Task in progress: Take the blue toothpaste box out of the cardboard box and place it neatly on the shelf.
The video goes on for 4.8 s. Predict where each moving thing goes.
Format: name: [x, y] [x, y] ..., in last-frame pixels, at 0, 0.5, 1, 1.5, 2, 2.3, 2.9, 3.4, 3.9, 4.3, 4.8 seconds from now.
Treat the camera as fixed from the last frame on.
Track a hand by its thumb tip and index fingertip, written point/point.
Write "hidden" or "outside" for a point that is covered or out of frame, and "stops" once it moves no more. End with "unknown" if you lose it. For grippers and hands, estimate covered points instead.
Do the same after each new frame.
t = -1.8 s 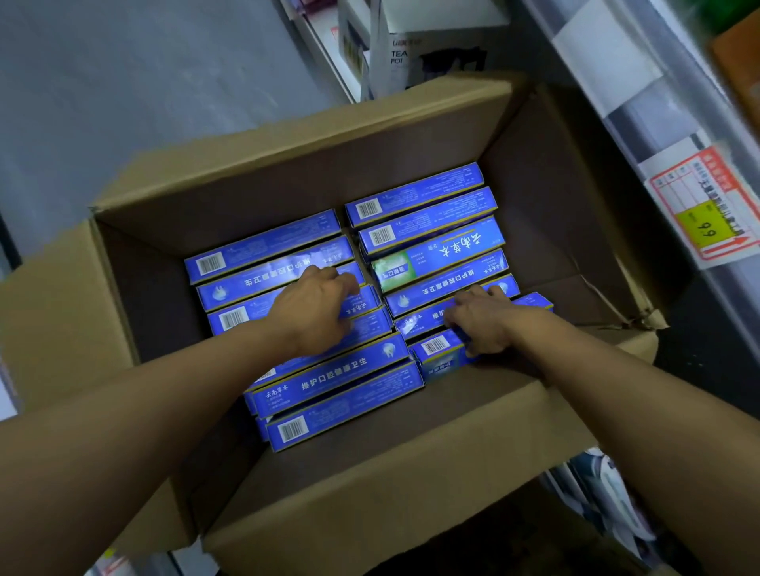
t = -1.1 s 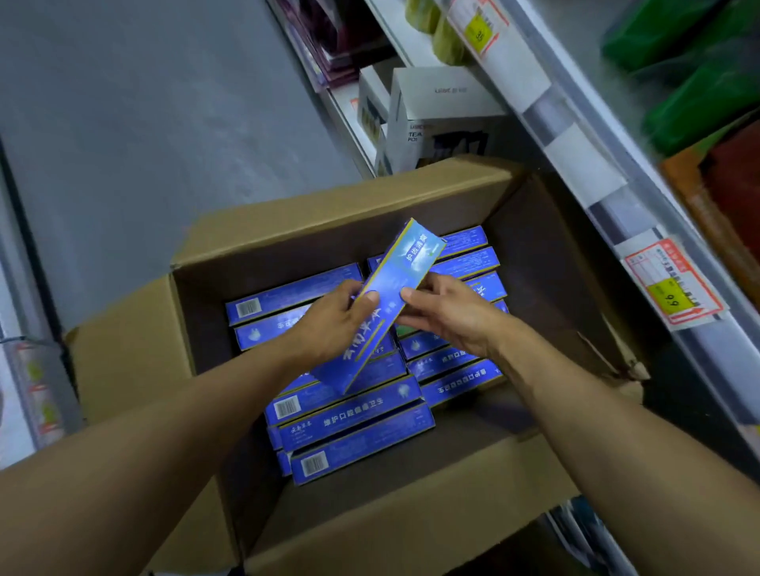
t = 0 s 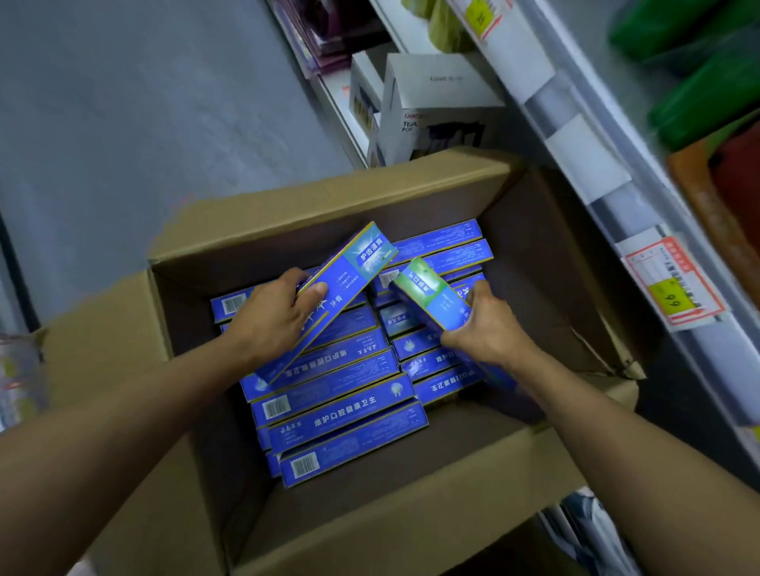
blue toothpaste box: [321, 309] [282, 311] [292, 313] [286, 310] [57, 271] hidden hidden hidden hidden hidden hidden
blue toothpaste box with green end: [454, 321] [364, 357] [362, 357] [393, 330] [535, 288] hidden hidden hidden hidden hidden hidden
left hand: [322, 277]/[317, 276] [286, 282]/[281, 281] [297, 287]/[291, 285] [284, 276]/[287, 297] [182, 160]/[200, 197] unknown
right hand: [442, 334]/[467, 306] [355, 338]/[364, 352] [401, 334]/[377, 304] [420, 358]/[417, 310] [568, 271]/[588, 272] unknown

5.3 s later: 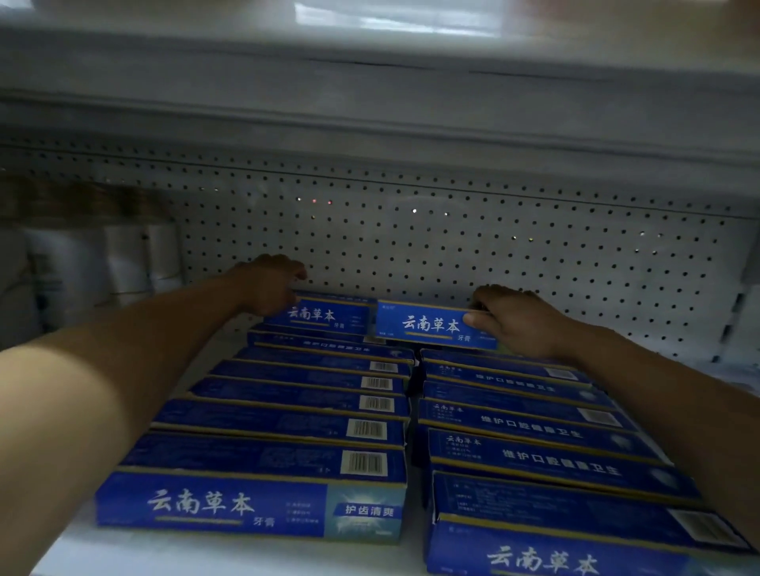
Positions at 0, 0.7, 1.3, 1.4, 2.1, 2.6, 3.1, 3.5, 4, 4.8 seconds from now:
blue toothpaste box: [323, 315] [287, 292] [287, 292] [287, 292] hidden hidden hidden hidden hidden hidden
blue toothpaste box with green end: [449, 327] [318, 322] [360, 320] [360, 320] [360, 320] hidden hidden hidden hidden hidden
left hand: [300, 296]/[304, 270] [229, 313]/[236, 277] outside outside unknown
right hand: [463, 312]/[477, 316] [331, 312]/[342, 281] [68, 484]/[91, 365] outside unknown

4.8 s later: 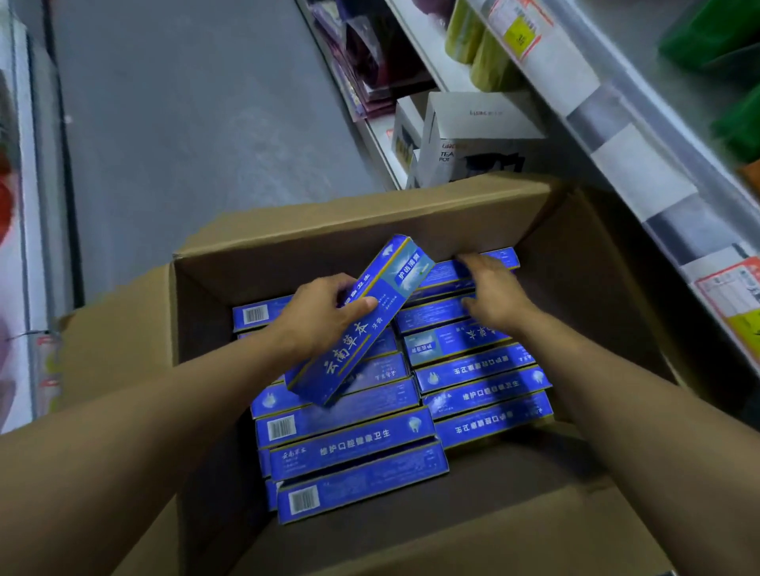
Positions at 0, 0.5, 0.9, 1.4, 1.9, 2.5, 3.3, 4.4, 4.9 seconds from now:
blue toothpaste box: [362, 321] [351, 332] [327, 338] [294, 347] [307, 357] [319, 345] [306, 299] hidden hidden
blue toothpaste box: [457, 270] [463, 289] [483, 330] [384, 373] [381, 397] [417, 366] [488, 359] hidden hidden
left hand: [373, 298]/[369, 292] [363, 302]/[363, 303] [343, 306]/[333, 306] [307, 311]/[305, 305] [325, 323]/[318, 311] [339, 309]/[330, 299] [341, 247]/[342, 261] unknown
right hand: [468, 297]/[461, 253] [452, 297]/[448, 270] [474, 319]/[490, 329] [389, 363]/[387, 370] [425, 370]/[391, 320] [420, 392]/[435, 361] [507, 336]/[505, 353] unknown

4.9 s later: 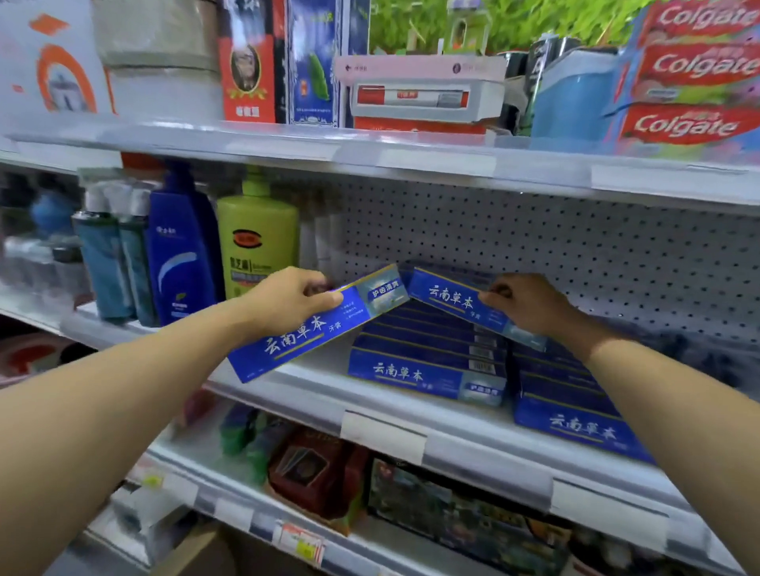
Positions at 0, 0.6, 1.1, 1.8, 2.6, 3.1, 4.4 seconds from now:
blue toothpaste box: [318, 323] [371, 289] [450, 297] [450, 307] [416, 335] stops
blue toothpaste box: [475, 306] [453, 298] [454, 284] [454, 284] hidden hidden hidden
left hand: [343, 293]/[331, 308] [387, 267]/[386, 263] [457, 288]/[457, 276] [409, 295]/[415, 267] outside/[55, 566] outside outside
right hand: [478, 294]/[495, 306] [448, 292]/[453, 275] [522, 289]/[524, 266] [500, 317]/[508, 278] outside/[180, 524] outside outside

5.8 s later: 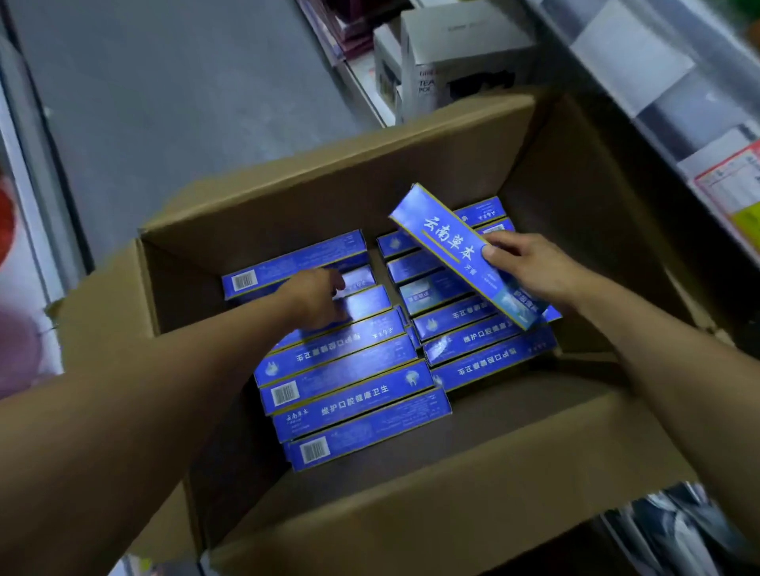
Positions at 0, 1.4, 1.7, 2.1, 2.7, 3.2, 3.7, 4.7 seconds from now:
blue toothpaste box: [468, 255] [497, 245] outside hidden hidden hidden hidden hidden
blue toothpaste box: [327, 318] [236, 270] [66, 169] hidden hidden hidden hidden hidden
left hand: [347, 311]/[340, 281] [277, 199]/[276, 247] [195, 59]/[105, 48] unknown
right hand: [477, 249]/[465, 248] [517, 229]/[499, 240] outside unknown

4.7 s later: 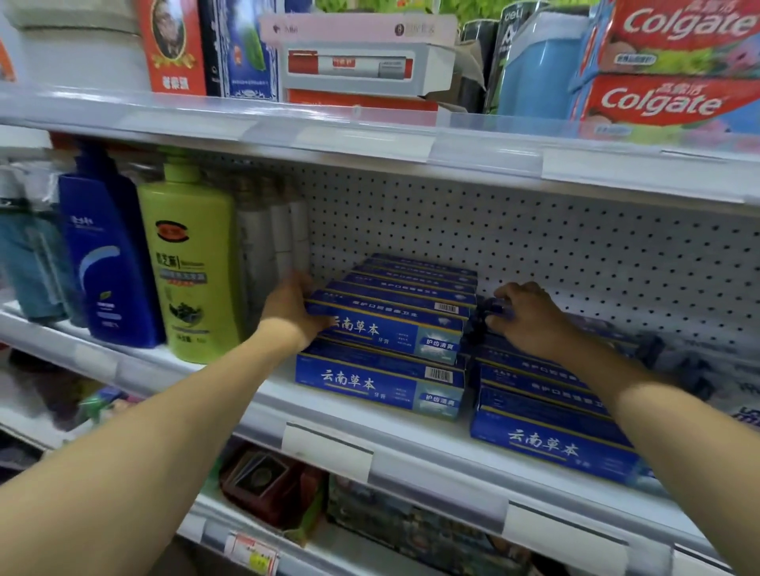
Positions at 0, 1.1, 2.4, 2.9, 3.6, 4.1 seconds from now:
blue toothpaste box: [384, 327] [314, 382] hidden hidden hidden hidden
left hand: [333, 319]/[310, 285] outside outside outside outside outside
right hand: [484, 313]/[494, 290] outside/[107, 539] outside outside outside outside

